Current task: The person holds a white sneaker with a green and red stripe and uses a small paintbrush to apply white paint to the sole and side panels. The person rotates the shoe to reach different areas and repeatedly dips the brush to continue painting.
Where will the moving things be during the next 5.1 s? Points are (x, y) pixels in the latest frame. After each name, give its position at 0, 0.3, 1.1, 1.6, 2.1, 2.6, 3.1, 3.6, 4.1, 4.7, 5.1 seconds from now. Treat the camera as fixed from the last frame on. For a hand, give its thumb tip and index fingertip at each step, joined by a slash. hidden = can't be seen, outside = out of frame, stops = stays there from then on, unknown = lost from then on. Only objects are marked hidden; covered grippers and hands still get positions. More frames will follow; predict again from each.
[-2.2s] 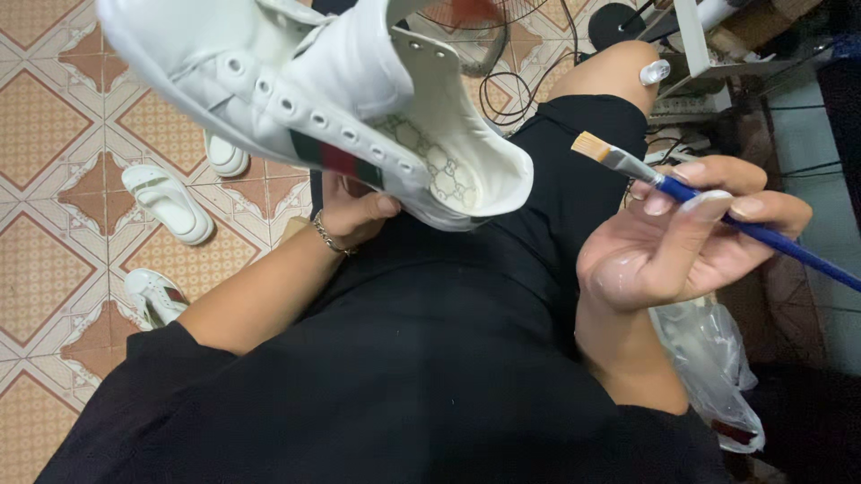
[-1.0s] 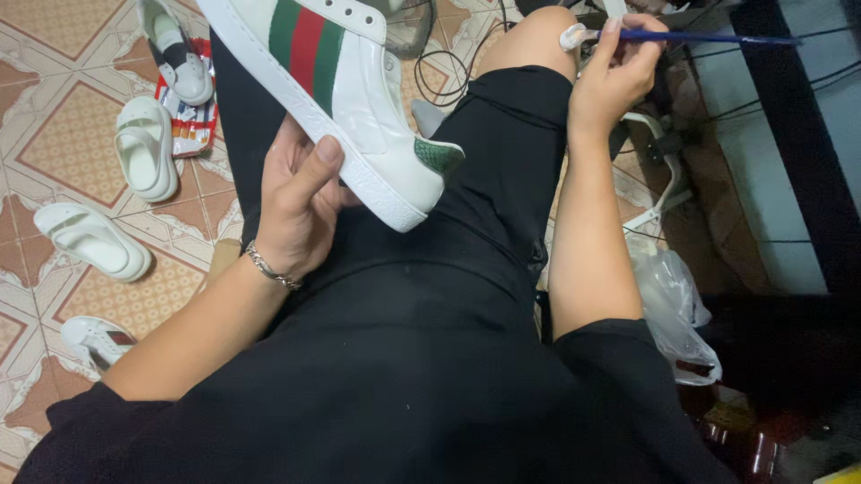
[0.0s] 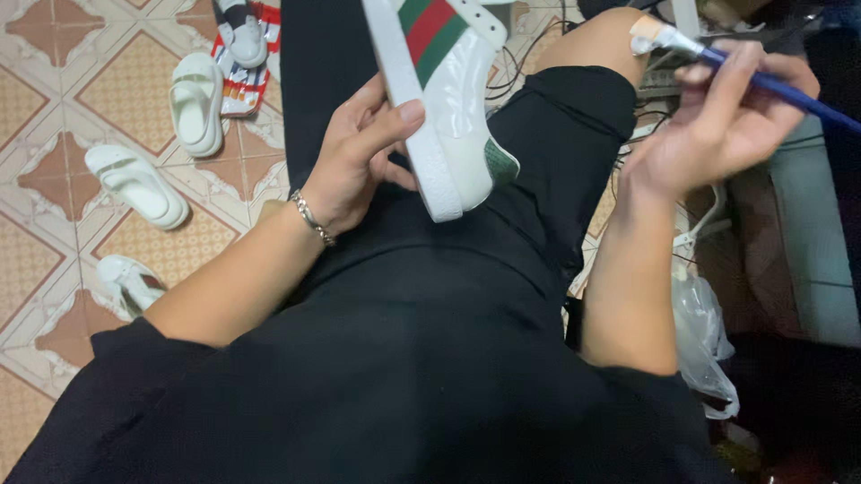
white sneaker with green and red stripe: (437, 60) (415, 55) (286, 62) (290, 85) (304, 86) (299, 83) (288, 83) (285, 65) (276, 74) (290, 95) (291, 94)
blue-handled paintbrush: (760, 78) (663, 156) (547, 178) (513, 168) (713, 207) (543, 163) (494, 128) (688, 126) (609, 103) (584, 160) (590, 191)
left hand: (419, 115)/(430, 73) (399, 101)/(413, 73) (378, 120)/(320, 59) (388, 135)/(333, 78) (396, 140)/(346, 85) (397, 133)/(340, 80) (389, 115)/(326, 69) (369, 104)/(329, 66) (365, 99)/(326, 59) (377, 110)/(333, 65) (377, 111)/(341, 69)
right hand: (748, 55)/(760, 65) (647, 124)/(665, 140) (491, 122)/(513, 117) (455, 109)/(471, 113) (772, 120)/(720, 73) (473, 105)/(486, 88) (462, 71)/(468, 79) (778, 133)/(694, 23) (574, 76)/(596, 84) (490, 81)/(524, 106) (504, 91)/(531, 129)

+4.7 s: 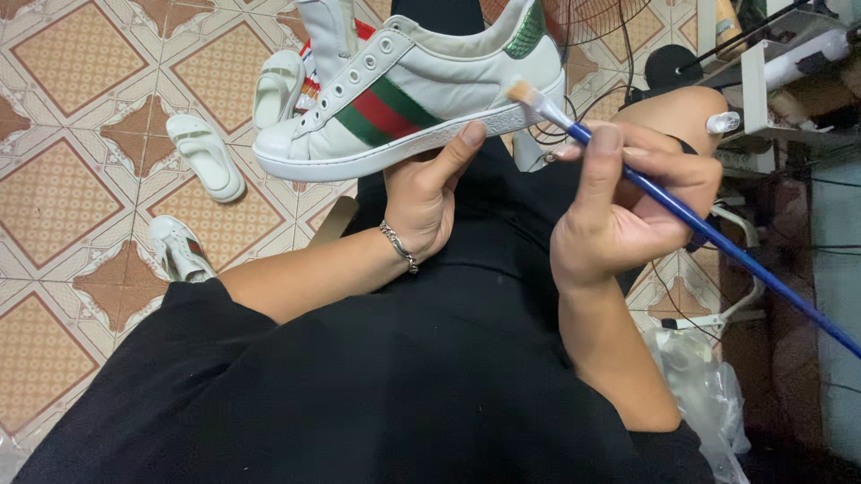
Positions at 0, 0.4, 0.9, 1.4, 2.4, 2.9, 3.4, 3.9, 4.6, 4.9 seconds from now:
blue-handled paintbrush: (686, 215) (691, 244) (670, 237) (671, 239) (691, 246) (699, 235) (711, 231) (714, 239) (732, 218) (750, 211)
right hand: (610, 128)/(636, 156) (626, 140)/(641, 177) (584, 140)/(615, 172) (588, 146)/(619, 179) (610, 140)/(634, 180) (607, 146)/(647, 179) (634, 139)/(667, 179) (630, 151)/(665, 188) (668, 141)/(702, 182) (693, 133)/(717, 174)

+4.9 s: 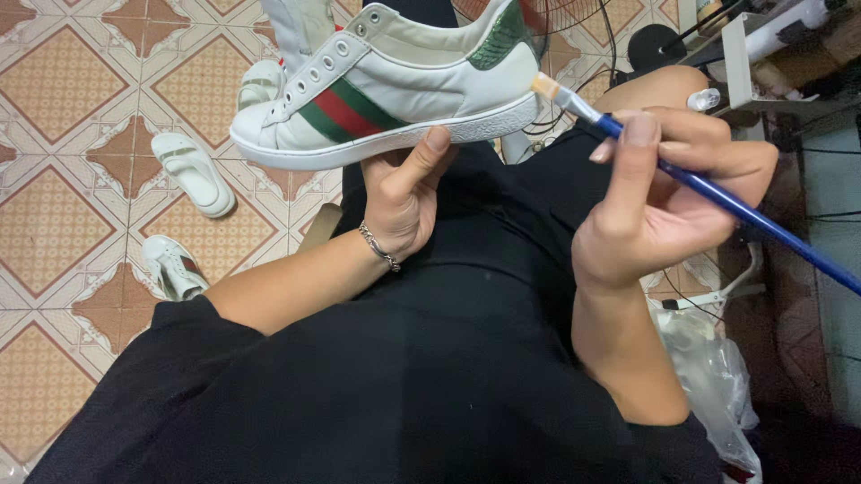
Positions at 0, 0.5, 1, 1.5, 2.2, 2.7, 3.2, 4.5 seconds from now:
blue-handled paintbrush: (710, 191) (695, 208) (702, 208) (689, 211) (693, 212) (712, 195) stops
right hand: (649, 116)/(676, 156) (617, 136)/(661, 170) (635, 130)/(667, 171) (617, 134)/(652, 174) (624, 138)/(663, 174) (655, 120)/(687, 161) (657, 120)/(685, 161) (675, 118)/(699, 162)

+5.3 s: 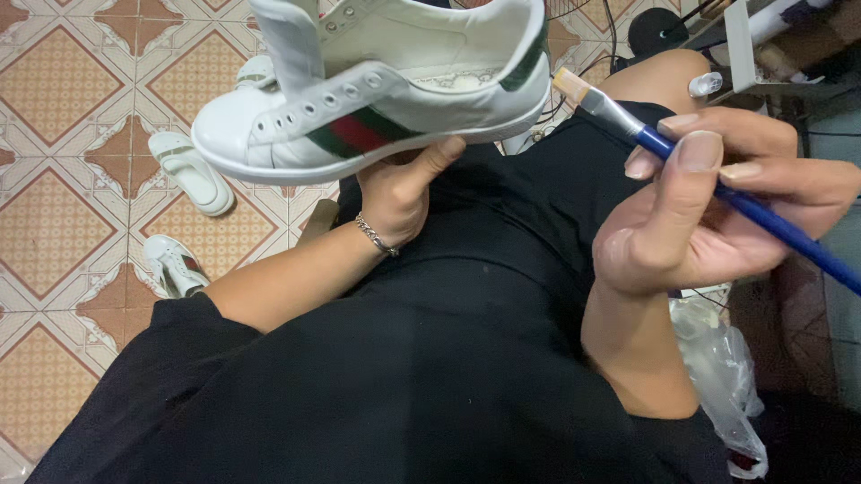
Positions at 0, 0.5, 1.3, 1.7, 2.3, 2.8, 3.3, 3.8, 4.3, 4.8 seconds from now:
white sneaker with green and red stripe: (370, 108) (374, 110) (498, 73) (544, 76) (546, 83) (541, 90) (535, 91) (532, 89) (515, 82) (510, 94)
blue-handled paintbrush: (733, 199) (701, 193) outside outside (817, 100) (860, 117) (792, 97) (850, 121) (857, 121) (678, 191)
left hand: (456, 142)/(419, 98) (461, 151)/(433, 108) (451, 79)/(491, 52) (502, 63)/(537, 57) (504, 69)/(530, 80) (501, 84)/(536, 69) (489, 82)/(508, 101) (486, 82)/(509, 99) (476, 76)/(499, 86) (468, 81)/(484, 112)
right hand: (706, 132)/(741, 172) (650, 128)/(690, 162) (843, 87)/outside (794, 89)/(795, 92) (762, 81)/(764, 95) (787, 87)/(795, 98) (765, 81)/(769, 93) (801, 92)/(809, 100) (833, 105)/outside (649, 175)/(679, 176)

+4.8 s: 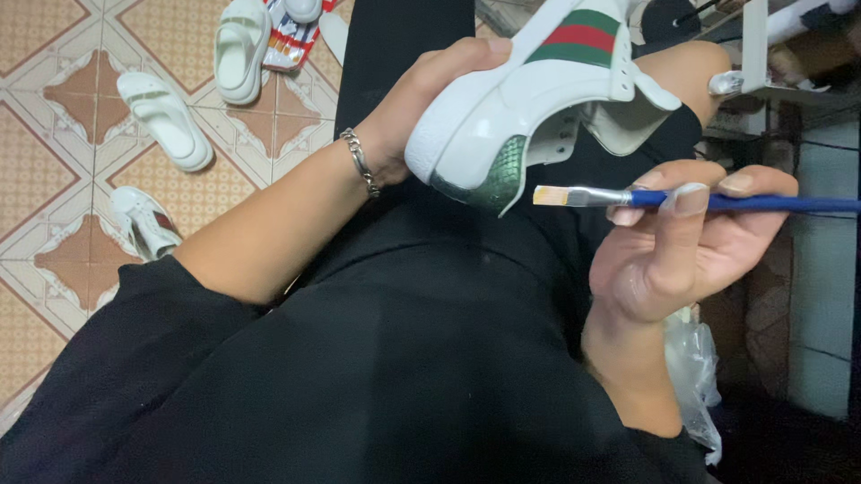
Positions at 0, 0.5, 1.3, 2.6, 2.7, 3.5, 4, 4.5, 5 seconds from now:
white sneaker with green and red stripe: (545, 74) (543, 87) (542, 92) (546, 97) (547, 101) stops
blue-handled paintbrush: (720, 203) (703, 201) (700, 205) (697, 209) (698, 204) (699, 195) (705, 204) (706, 203) (713, 223)
left hand: (501, 54)/(512, 91) (504, 61)/(489, 112) (506, 64)/(508, 104) (510, 70)/(486, 114) (512, 74)/(492, 116) (515, 80)/(493, 118) (516, 84)/(509, 116) (516, 83)/(496, 121) (516, 82)/(520, 118)
right hand: (691, 182)/(722, 186) (672, 184)/(713, 190) (669, 187)/(706, 195) (673, 188)/(708, 196) (669, 185)/(703, 193) (678, 173)/(708, 187) (686, 184)/(714, 195) (685, 177)/(713, 191) (700, 194)/(732, 212)

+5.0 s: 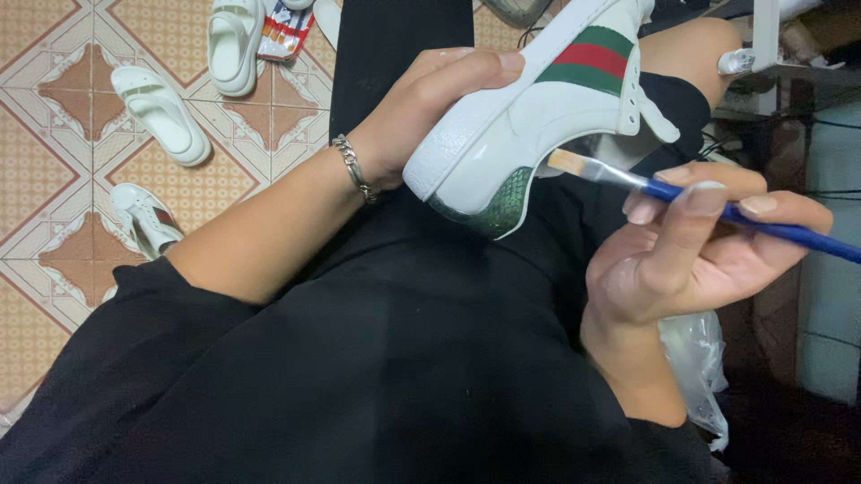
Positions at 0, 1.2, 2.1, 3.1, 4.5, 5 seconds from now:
white sneaker with green and red stripe: (552, 89) (555, 39) (475, 51) (478, 48) (497, 54) (516, 63)
blue-handled paintbrush: (727, 212) (852, 217) (844, 172) outside (709, 168) (652, 150)
left hand: (515, 66)/(520, 105) (504, 69)/outside (533, 122)/(526, 78) (531, 122)/(521, 58) (528, 123)/(505, 71) (532, 138)/(516, 76)
right hand: (713, 182)/(747, 201) outside (825, 122)/(846, 136) (813, 65)/(821, 64) (674, 141)/(726, 143) (592, 125)/(642, 117)

